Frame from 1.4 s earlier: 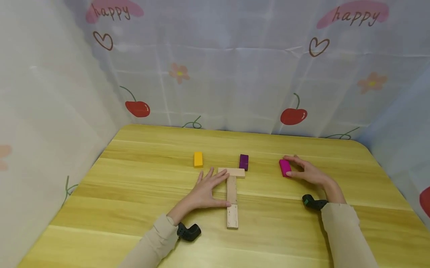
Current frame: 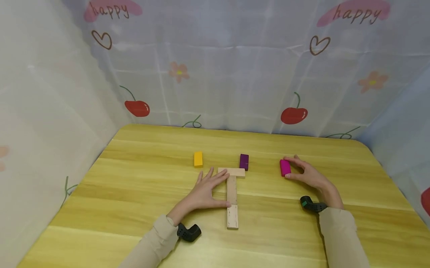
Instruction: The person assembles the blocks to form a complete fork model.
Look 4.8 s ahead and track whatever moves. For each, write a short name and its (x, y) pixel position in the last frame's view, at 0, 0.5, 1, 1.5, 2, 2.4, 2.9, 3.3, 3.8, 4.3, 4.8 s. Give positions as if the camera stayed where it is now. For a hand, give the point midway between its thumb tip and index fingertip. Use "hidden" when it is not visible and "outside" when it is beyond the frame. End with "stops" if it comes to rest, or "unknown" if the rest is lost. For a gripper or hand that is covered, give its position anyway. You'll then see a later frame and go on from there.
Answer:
magenta block: (285, 167) (284, 166) (287, 161) (269, 151) (250, 149) (236, 151) (233, 156) (232, 158) stops
right hand: (287, 166) (287, 166) (290, 160) (271, 151) (251, 148) (238, 150) (233, 154) (233, 156) (233, 158) (233, 159) (239, 162)

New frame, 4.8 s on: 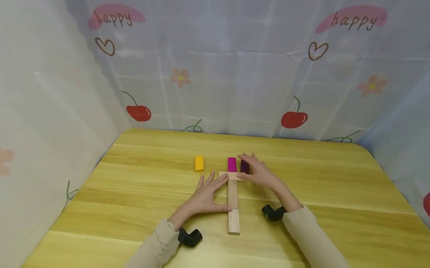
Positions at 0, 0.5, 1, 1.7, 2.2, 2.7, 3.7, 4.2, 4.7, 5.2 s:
yellow block: (199, 163) (199, 163) (199, 163) (199, 163) (199, 163) (199, 163) (205, 160) (216, 160) (219, 162) (220, 163)
left hand: (232, 192) (232, 191) (232, 191) (213, 168) (201, 160) (200, 159) (205, 160) (216, 160) (219, 162) (220, 164)
right hand: (239, 166) (234, 196) stops

